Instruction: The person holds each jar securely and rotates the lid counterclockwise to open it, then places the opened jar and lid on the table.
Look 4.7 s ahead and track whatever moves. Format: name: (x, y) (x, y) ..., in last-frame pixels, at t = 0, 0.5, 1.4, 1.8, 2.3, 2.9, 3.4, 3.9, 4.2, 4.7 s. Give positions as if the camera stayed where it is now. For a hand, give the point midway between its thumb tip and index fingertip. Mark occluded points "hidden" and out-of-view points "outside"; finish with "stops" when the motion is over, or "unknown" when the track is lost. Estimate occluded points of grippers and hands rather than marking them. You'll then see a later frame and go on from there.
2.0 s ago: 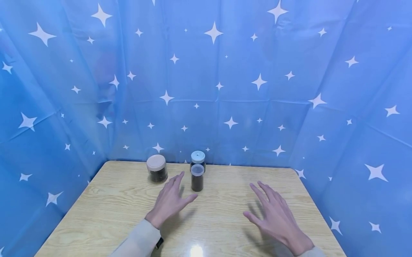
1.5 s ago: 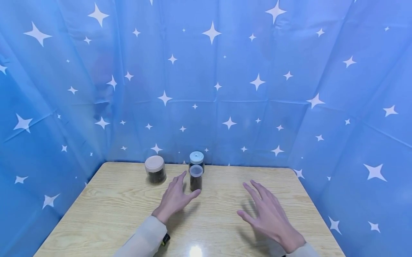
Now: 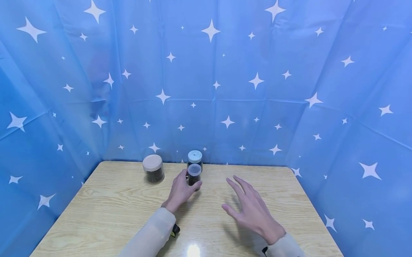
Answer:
small clear jar of dark contents with translucent lid: (194, 176) (194, 175) (194, 175) (194, 175) (195, 177) (197, 179) (201, 181) (203, 183) (205, 185) (208, 189)
left hand: (200, 176) (201, 176) (203, 176) (203, 176) (204, 176) (207, 180) (211, 182) (214, 183) (216, 188) (218, 193)
right hand: (230, 191) (227, 192) (223, 191) (221, 191) (219, 191) (217, 188) (215, 186) (213, 183) (212, 183) (209, 185)

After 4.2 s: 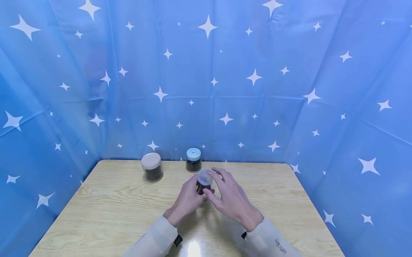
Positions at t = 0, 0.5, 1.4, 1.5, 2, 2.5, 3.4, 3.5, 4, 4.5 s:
small clear jar of dark contents with translucent lid: (204, 183) (206, 186) (208, 193) (208, 194) stops
left hand: (215, 185) (217, 190) (219, 199) (219, 200) (221, 200) (224, 201) (224, 198) (225, 198) (224, 199) (221, 198)
right hand: (210, 180) (208, 182) (208, 188) (208, 189) (209, 190) (212, 193) (211, 195) (212, 194) (211, 193) (209, 190)

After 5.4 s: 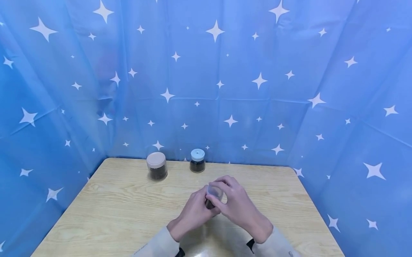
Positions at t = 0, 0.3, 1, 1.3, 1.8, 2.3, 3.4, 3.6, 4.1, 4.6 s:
small clear jar of dark contents with translucent lid: (213, 196) (213, 198) (214, 201) (215, 201) (216, 201) (216, 198) (217, 199) (216, 199) (217, 204) (217, 205)
left hand: (224, 202) (227, 199) (230, 203) (230, 202) (229, 203) (227, 203) (228, 202) (228, 204) (231, 210) (231, 212)
right hand: (214, 191) (215, 194) (217, 198) (217, 199) (217, 198) (216, 193) (216, 195) (215, 197) (217, 203) (218, 204)

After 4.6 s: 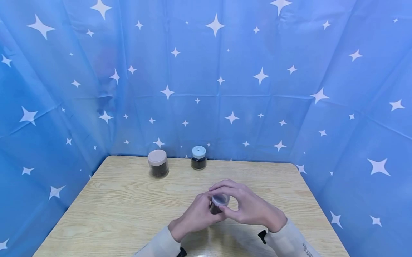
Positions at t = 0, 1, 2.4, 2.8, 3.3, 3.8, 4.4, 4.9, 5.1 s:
left hand: (233, 209) (229, 200) (229, 201) (229, 208) (230, 208) (230, 206) (229, 202) stops
right hand: (219, 202) (219, 190) (217, 194) (219, 197) (220, 199) (218, 197) (217, 191) stops

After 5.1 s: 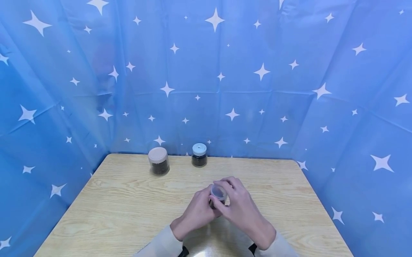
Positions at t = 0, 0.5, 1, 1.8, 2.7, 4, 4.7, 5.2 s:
left hand: (229, 200) (229, 199) (229, 205) (231, 206) (229, 203) (230, 208) (229, 210) (231, 205)

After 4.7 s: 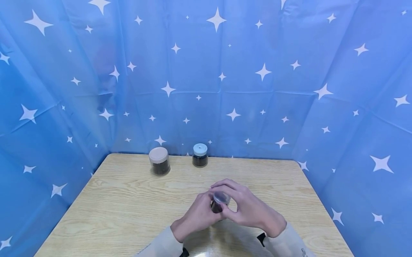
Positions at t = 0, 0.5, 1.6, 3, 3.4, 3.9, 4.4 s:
left hand: (230, 210) (232, 206) (230, 201) (231, 210) (233, 207) (231, 204) (229, 202)
right hand: (221, 199) (220, 194) (220, 193) (222, 200) (220, 198) (223, 190) (220, 192)

